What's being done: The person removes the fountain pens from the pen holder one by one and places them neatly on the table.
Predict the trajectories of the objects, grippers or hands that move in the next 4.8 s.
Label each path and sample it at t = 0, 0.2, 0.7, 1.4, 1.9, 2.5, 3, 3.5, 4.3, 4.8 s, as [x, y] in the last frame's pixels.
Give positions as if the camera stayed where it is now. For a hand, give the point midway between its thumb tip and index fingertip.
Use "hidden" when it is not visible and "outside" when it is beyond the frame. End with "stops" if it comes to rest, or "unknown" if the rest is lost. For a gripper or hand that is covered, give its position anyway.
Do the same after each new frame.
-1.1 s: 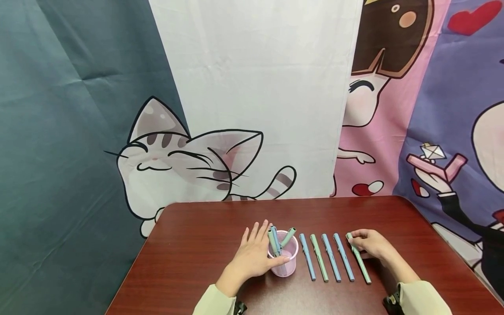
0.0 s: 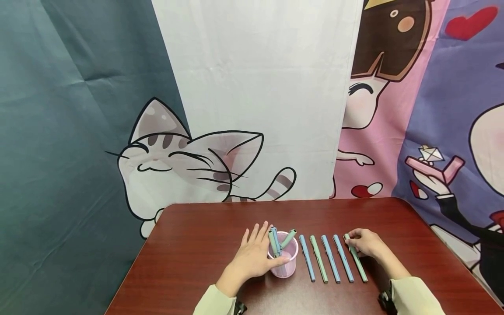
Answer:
right hand: [348, 242] [348, 241] [348, 242] [350, 238] [337, 228] [318, 230] [304, 233] [297, 236] [292, 237] [291, 238]

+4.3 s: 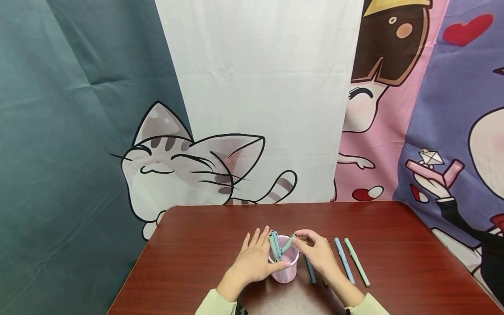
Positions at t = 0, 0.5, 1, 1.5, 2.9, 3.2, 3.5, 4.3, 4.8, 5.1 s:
green fountain pen: [285, 249] [285, 248] [285, 249] [287, 249] [320, 230] [334, 232] [345, 237] [364, 246] [368, 253] [369, 256]
right hand: [293, 239] [292, 240] [291, 240] [294, 237] [326, 210] [337, 211] [348, 213] [360, 221] [364, 231] [362, 235]

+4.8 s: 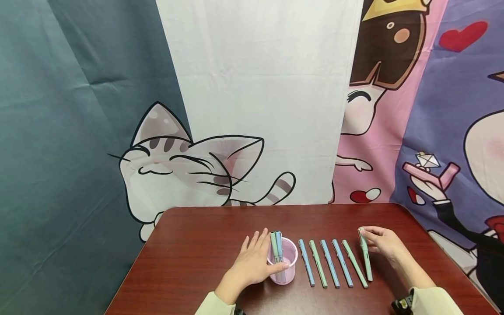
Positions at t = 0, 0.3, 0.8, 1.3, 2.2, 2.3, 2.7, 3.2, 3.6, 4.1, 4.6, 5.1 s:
right hand: [362, 233] [360, 237] [358, 242] [356, 242] [356, 242] [356, 242] [357, 241] [347, 229] [333, 227] [315, 229] [301, 232] [291, 232]

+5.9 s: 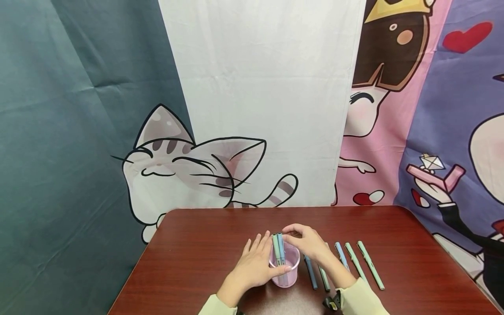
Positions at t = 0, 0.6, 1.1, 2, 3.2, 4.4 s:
blue fountain pen: [283, 257] [283, 257] [283, 255] [290, 239] [333, 241] [373, 253]
right hand: [282, 237] [279, 238] [280, 237] [291, 220] [336, 220] [368, 228]

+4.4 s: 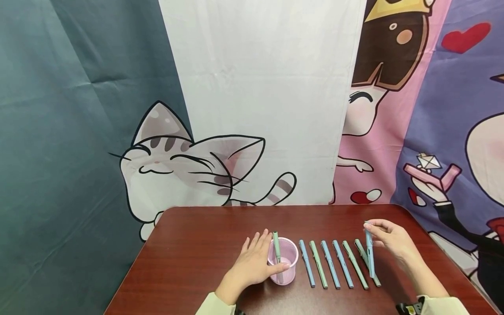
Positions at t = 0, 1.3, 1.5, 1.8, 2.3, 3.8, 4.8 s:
blue fountain pen: [370, 251] [387, 258] [387, 259] [387, 262] stops
right hand: [365, 226] [380, 235] [380, 237] [379, 240] [376, 245] stops

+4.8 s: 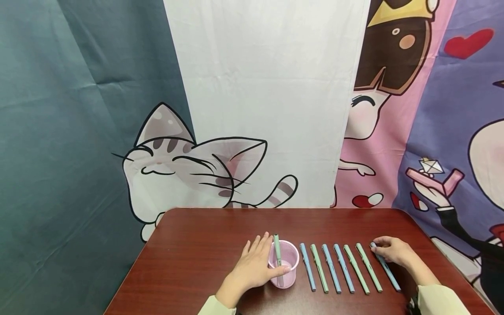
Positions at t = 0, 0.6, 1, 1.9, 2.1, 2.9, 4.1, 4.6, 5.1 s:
right hand: [375, 248] [375, 249] [374, 241] [342, 228] [334, 227] [307, 231] [284, 236] [280, 238] [277, 239]

